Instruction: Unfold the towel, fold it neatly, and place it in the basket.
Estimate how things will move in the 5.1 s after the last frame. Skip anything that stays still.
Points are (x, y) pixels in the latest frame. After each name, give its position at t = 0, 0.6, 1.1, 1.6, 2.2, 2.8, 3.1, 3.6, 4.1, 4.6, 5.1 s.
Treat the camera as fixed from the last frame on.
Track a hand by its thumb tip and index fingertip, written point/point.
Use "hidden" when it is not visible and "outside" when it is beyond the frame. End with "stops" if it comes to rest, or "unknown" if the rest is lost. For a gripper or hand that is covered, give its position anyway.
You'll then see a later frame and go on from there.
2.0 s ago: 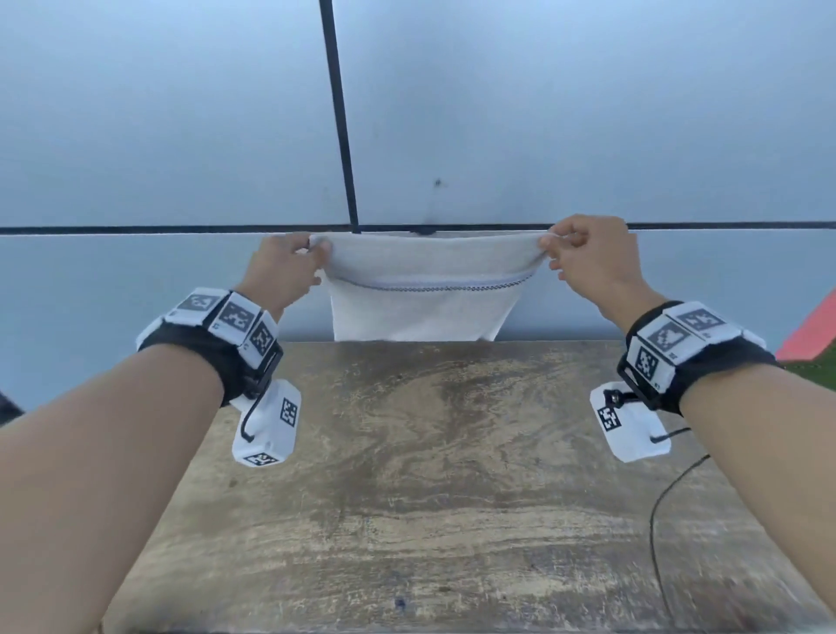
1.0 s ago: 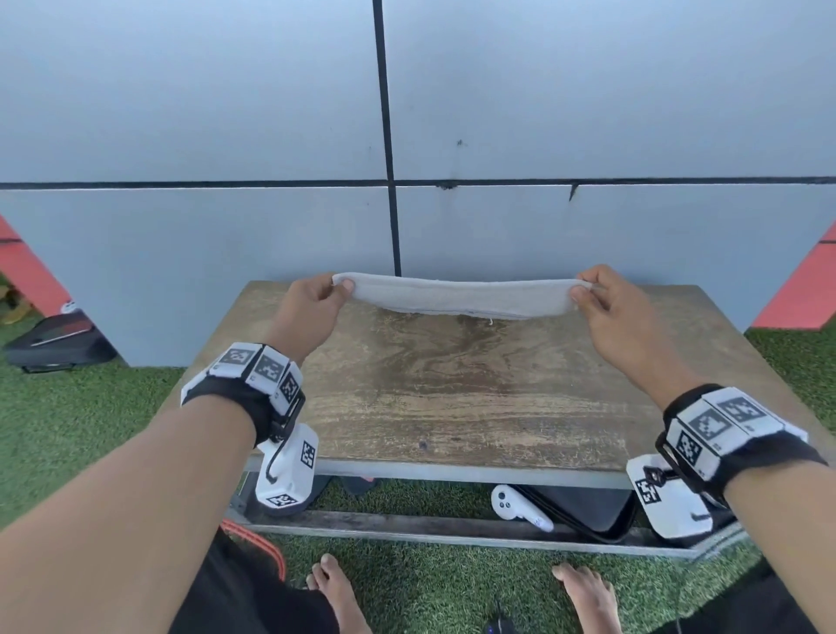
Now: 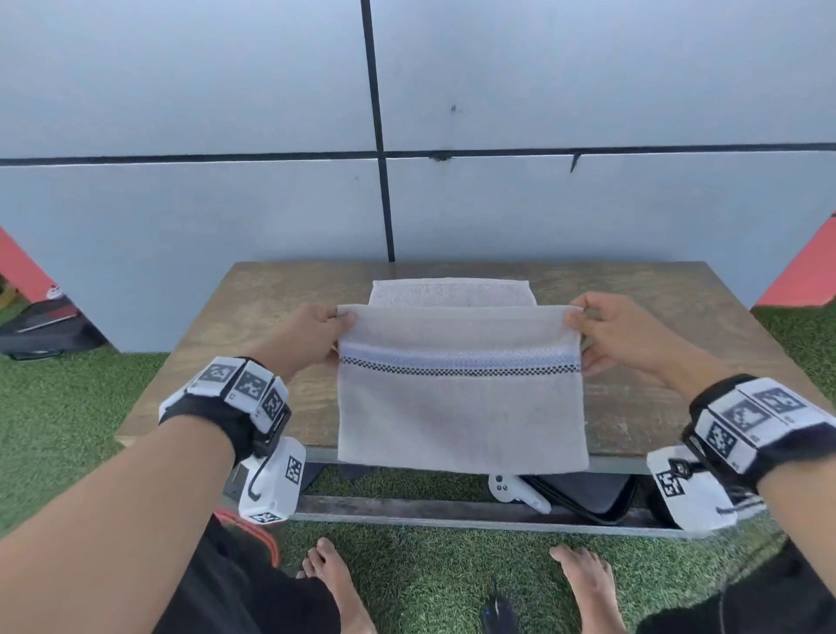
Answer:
white towel with checkered stripe: (460, 382) (459, 357) (460, 363) (454, 359) (463, 357) (456, 363) (453, 362) (458, 354) (459, 357) stops
left hand: (352, 317)/(361, 332) (377, 272)/(370, 281) (379, 294)/(378, 294) (403, 304)/(399, 300) (469, 316)/(462, 314) (457, 321)/(448, 331) (456, 320)/(455, 317) (461, 285)/(458, 288) (457, 283)/(451, 289) (456, 290)/(449, 297) (466, 291)/(452, 302)
right hand: (567, 317)/(564, 327) (529, 273)/(530, 276) (511, 292)/(508, 290) (506, 312)/(501, 315) (468, 309)/(469, 308) (476, 309)/(471, 314) (458, 305)/(454, 298) (474, 285)/(472, 277) (473, 288)/(463, 291) (470, 292)/(459, 292) (464, 288)/(466, 296)

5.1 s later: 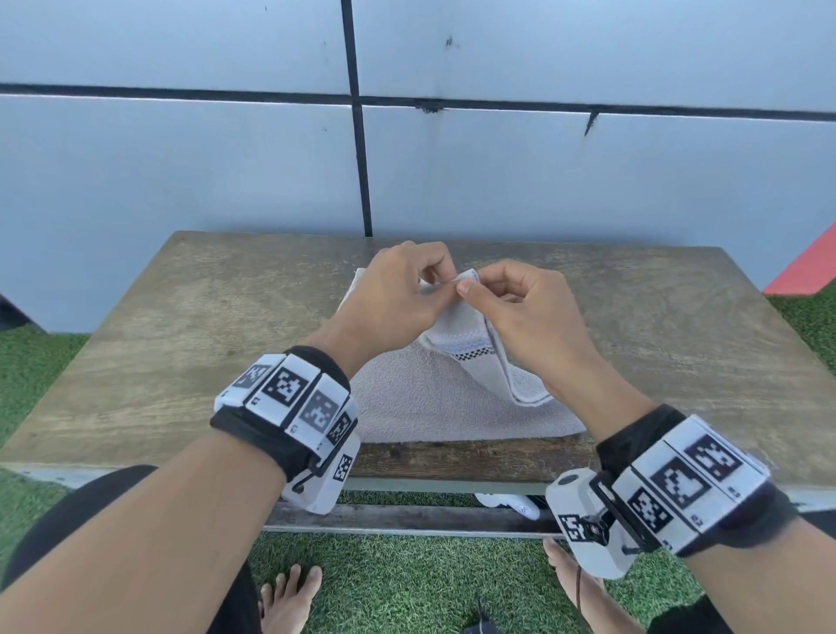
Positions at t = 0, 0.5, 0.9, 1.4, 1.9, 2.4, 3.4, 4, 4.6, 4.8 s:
white towel with checkered stripe: (457, 374) (464, 371) (458, 348) (466, 334) (469, 333) (483, 127) (459, 417) (462, 397) stops
left hand: (463, 282)/(446, 295) (476, 295)/(452, 310) (399, 305)/(380, 323) (301, 258)/(300, 271) (303, 233)/(305, 230) outside (335, 391)/(336, 385) (340, 330)/(340, 343) (343, 343)/(334, 359) (348, 340)/(340, 340)
right hand: (463, 279)/(464, 289) (484, 271)/(479, 283) (551, 231)/(540, 244) (627, 185)/(615, 202) (646, 166)/(633, 187) outside (576, 382)/(596, 406) (577, 341)/(581, 354) (559, 344)/(563, 353) (557, 345)/(562, 346)

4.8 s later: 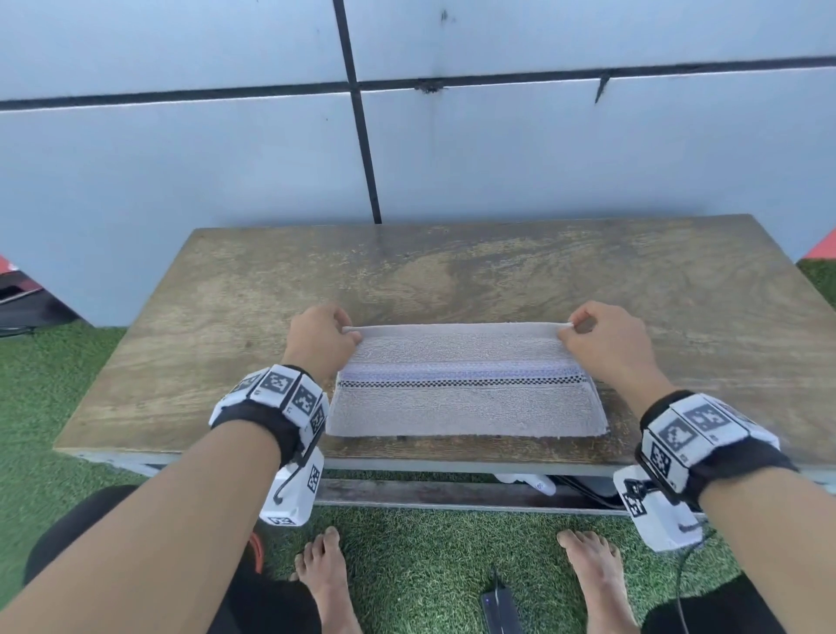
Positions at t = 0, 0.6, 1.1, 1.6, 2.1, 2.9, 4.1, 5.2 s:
white towel with checkered stripe: (466, 380) (465, 416) (485, 339) (490, 358) (490, 360) (487, 368) (485, 360) (473, 352)
left hand: (357, 329)/(349, 329) (347, 362)/(335, 364) (349, 281)/(341, 287) (376, 396)/(353, 374) (358, 379)/(353, 398) (365, 388)/(351, 391) (444, 347)/(430, 307) (417, 362)/(381, 331)
right hand: (563, 327)/(568, 328) (573, 364)/(585, 372) (636, 292)/(637, 291) (634, 403)/(624, 389) (633, 380)/(634, 391) (630, 400)/(630, 391) (508, 349)/(527, 307) (490, 388)/(495, 372)

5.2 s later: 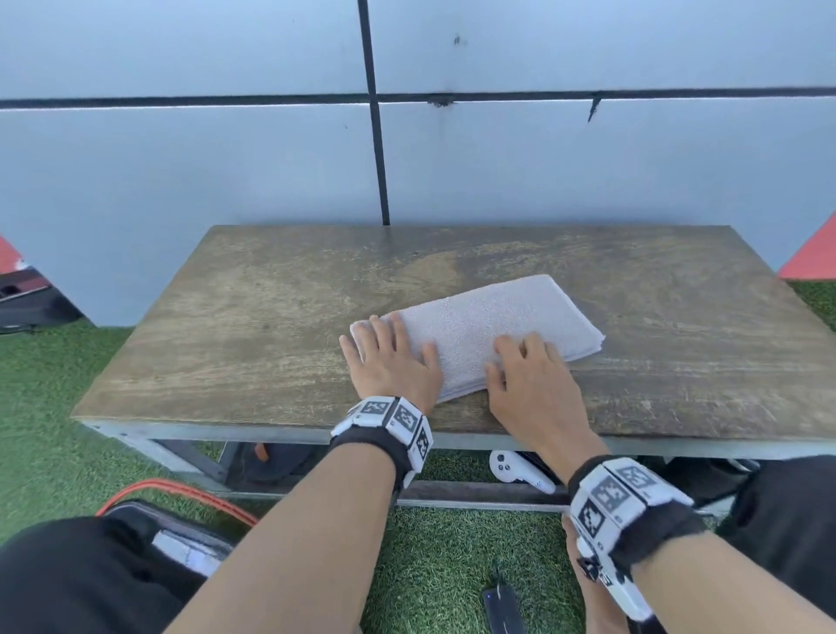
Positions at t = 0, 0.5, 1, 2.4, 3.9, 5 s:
white towel with checkered stripe: (481, 333) (453, 356) (452, 355) (483, 350) (477, 356) (466, 388)
left hand: (427, 343)/(392, 316) (367, 383)/(365, 402) (385, 424)/(405, 393) (440, 298)/(428, 321) (469, 351)/(460, 316) (438, 375)/(419, 380)
right hand: (497, 365)/(501, 352) (491, 392)/(476, 342) (481, 426)/(458, 381) (515, 316)/(524, 357) (477, 352)/(475, 319) (507, 388)/(520, 364)

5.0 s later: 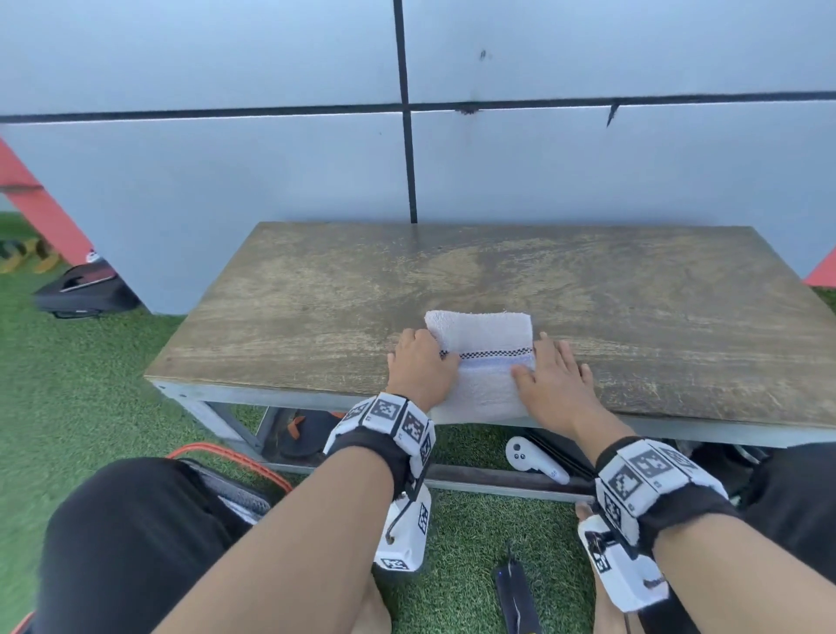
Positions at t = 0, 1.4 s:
white towel with checkered stripe: (479, 365) (151, 535)
left hand: (454, 352)/(437, 356) (144, 567)/(132, 568)
right hand: (517, 366)/(532, 347) (163, 515)/(172, 496)

